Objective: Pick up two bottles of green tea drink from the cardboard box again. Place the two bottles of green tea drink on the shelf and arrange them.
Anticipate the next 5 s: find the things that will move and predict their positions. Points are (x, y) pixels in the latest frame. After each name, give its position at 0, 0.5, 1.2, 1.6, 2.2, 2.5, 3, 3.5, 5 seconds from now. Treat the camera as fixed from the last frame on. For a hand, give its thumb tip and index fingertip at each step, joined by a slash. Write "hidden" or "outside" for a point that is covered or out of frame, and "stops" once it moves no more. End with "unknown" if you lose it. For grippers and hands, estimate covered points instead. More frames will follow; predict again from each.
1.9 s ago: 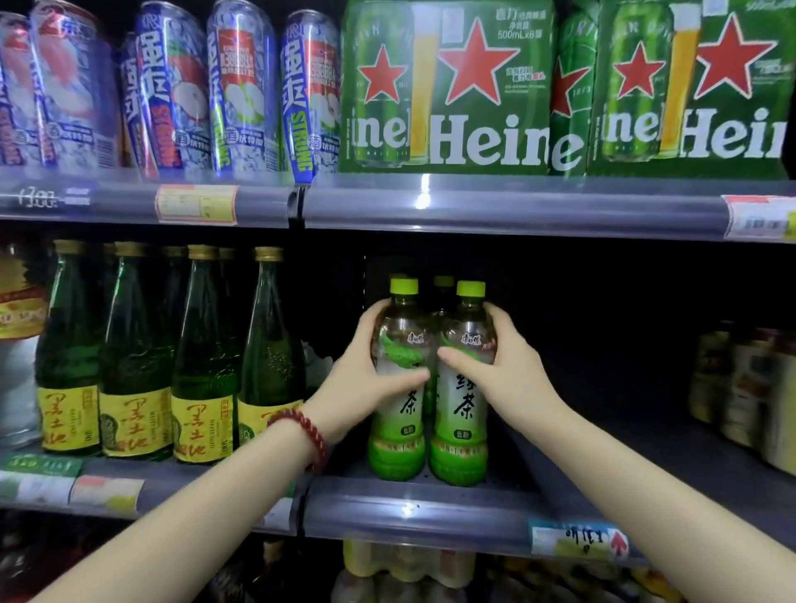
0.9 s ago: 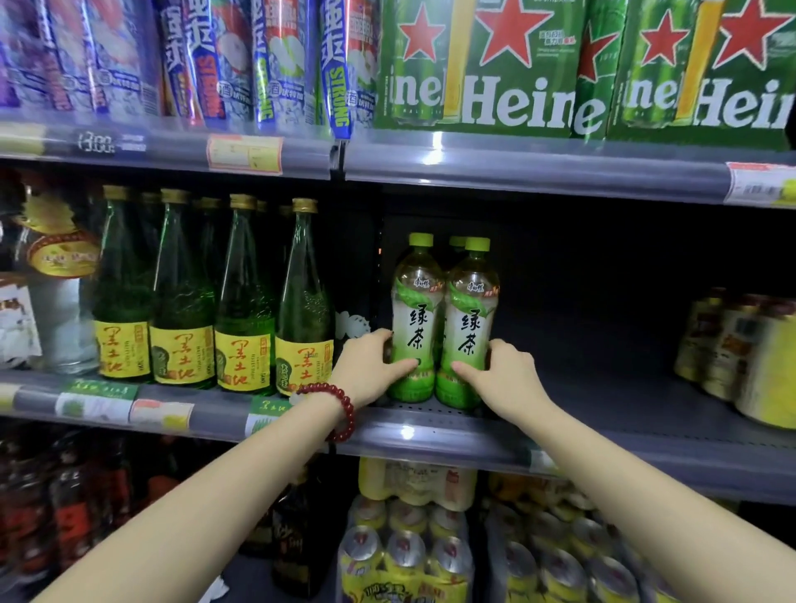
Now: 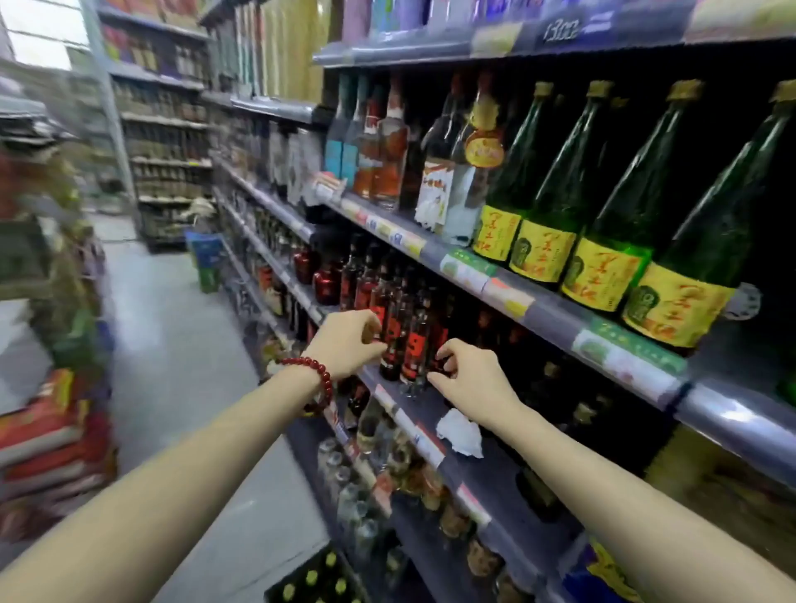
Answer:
green tea bottle: hidden outside outside outside outside outside outside (367, 538) hidden
green tea bottle: hidden outside outside outside outside outside outside (400, 528) hidden
left hand: (385, 344)/(378, 333) (317, 478)/(312, 471) outside outside outside outside (344, 595)/(339, 584) (380, 491)/(376, 481) unknown
right hand: (429, 368)/(439, 353) (352, 487)/(360, 483) outside outside outside outside (350, 594)/(356, 589) (392, 484)/(398, 483) unknown

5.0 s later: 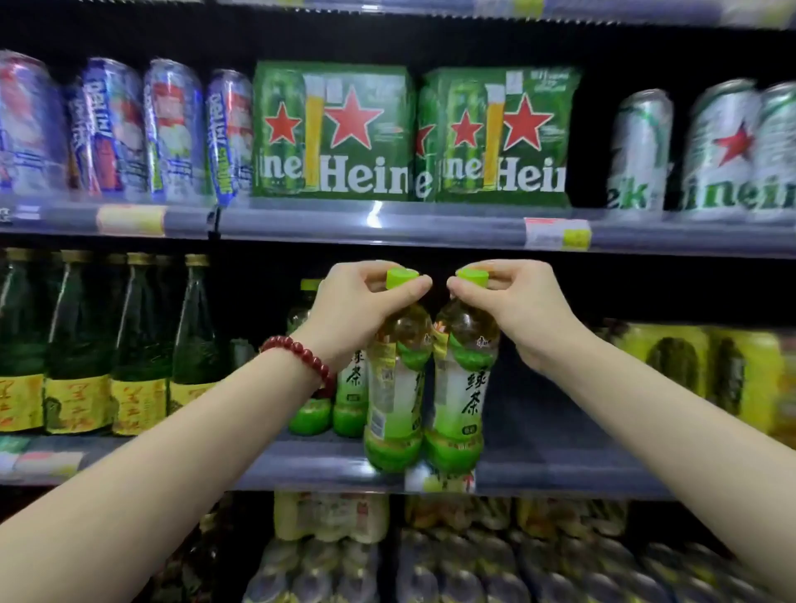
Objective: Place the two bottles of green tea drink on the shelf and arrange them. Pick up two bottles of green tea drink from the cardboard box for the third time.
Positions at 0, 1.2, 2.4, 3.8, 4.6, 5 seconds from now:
green tea bottle: (398, 373) (437, 360) (420, 356) hidden hidden hidden
green tea bottle: (463, 370) (480, 365) (462, 356) hidden hidden hidden
left hand: (427, 284)/(424, 283) (453, 360)/(417, 312) (423, 403)/(408, 384) outside outside outside
right hand: (443, 283)/(451, 277) (468, 322)/(474, 315) (445, 392)/(462, 379) outside outside outside

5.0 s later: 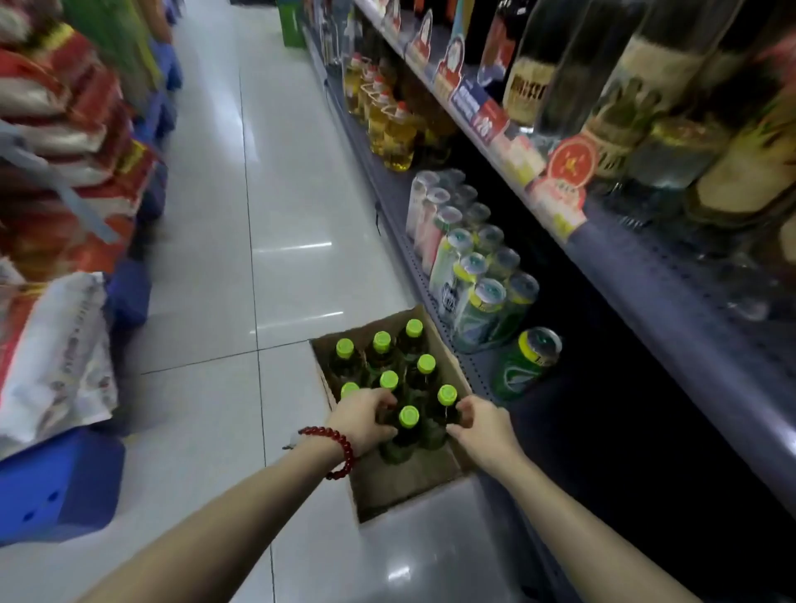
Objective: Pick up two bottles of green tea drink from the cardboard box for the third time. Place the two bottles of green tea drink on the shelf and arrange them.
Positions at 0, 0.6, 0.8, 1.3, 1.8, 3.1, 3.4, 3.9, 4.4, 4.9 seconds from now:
green tea bottle: (402, 436) (401, 435) (400, 439) (392, 369) hidden hidden hidden hidden hidden hidden
green tea bottle: (439, 418) (437, 424) (439, 427) (441, 383) hidden hidden hidden hidden hidden hidden
left hand: (397, 427)/(396, 398) (419, 427)/(415, 403) (418, 426)/(415, 403) (419, 343)/(416, 331) unknown
right hand: (444, 427)/(456, 408) (431, 414)/(441, 396) (436, 414)/(442, 398) (435, 339)/(440, 339) unknown

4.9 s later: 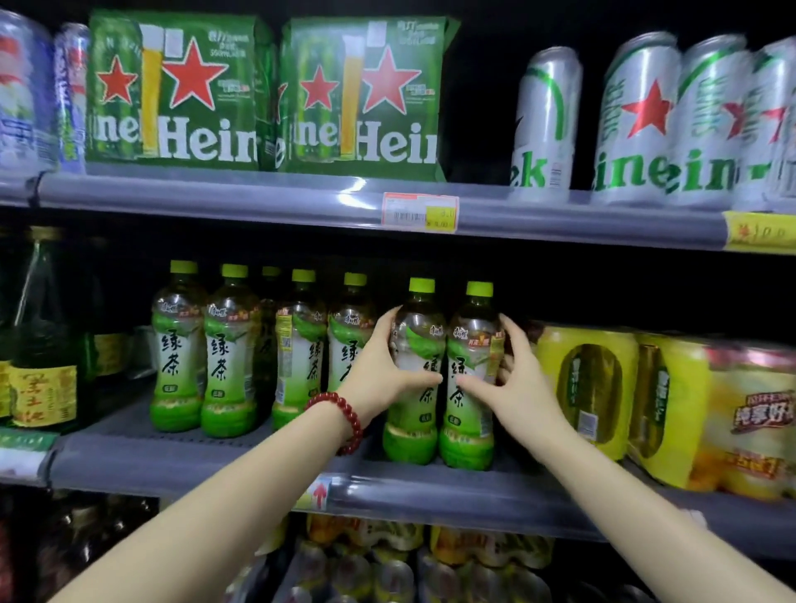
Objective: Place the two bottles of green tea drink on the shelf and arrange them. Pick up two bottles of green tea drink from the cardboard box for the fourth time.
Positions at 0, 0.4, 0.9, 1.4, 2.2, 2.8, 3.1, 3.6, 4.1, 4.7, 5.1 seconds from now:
green tea bottle: (471, 377) (470, 373) (462, 365) (461, 364) (459, 350) stops
left hand: (446, 378)/(402, 309) (445, 414)/(399, 366) (438, 398)/(395, 364) (432, 399)/(390, 361) (352, 394)/(349, 381) outside outside outside outside outside outside
right hand: (452, 384)/(490, 317) (445, 420)/(473, 384) (438, 406)/(470, 375) (436, 405)/(467, 375) (398, 437)/(422, 425) outside outside outside outside outside outside

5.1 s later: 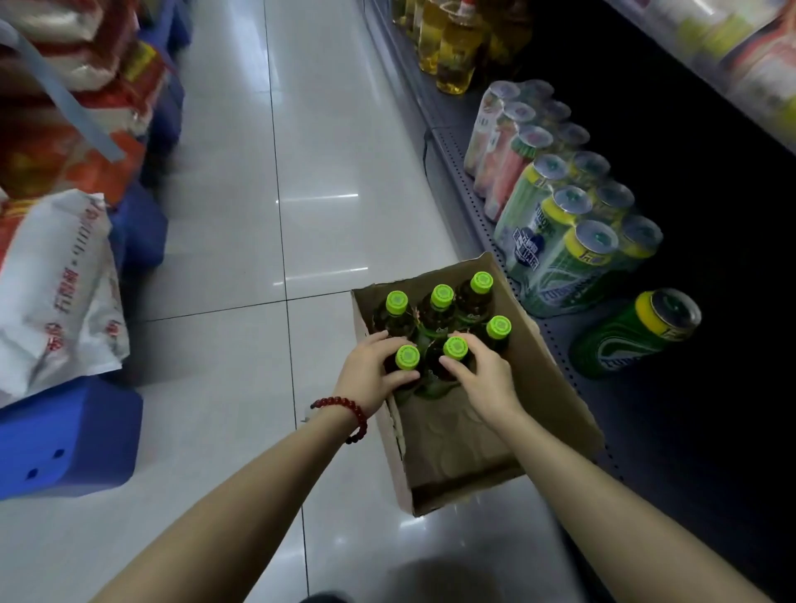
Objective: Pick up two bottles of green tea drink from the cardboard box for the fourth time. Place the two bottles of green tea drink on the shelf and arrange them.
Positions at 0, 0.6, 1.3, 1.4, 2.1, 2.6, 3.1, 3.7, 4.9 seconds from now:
green tea bottle: (403, 373) (489, 251) hidden hidden hidden hidden hidden hidden hidden
green tea bottle: (444, 368) (573, 284) hidden hidden hidden hidden hidden hidden hidden
left hand: (417, 373)/(413, 342) (510, 222)/(491, 197) unknown
right hand: (441, 358)/(450, 338) (558, 233)/(560, 208) unknown

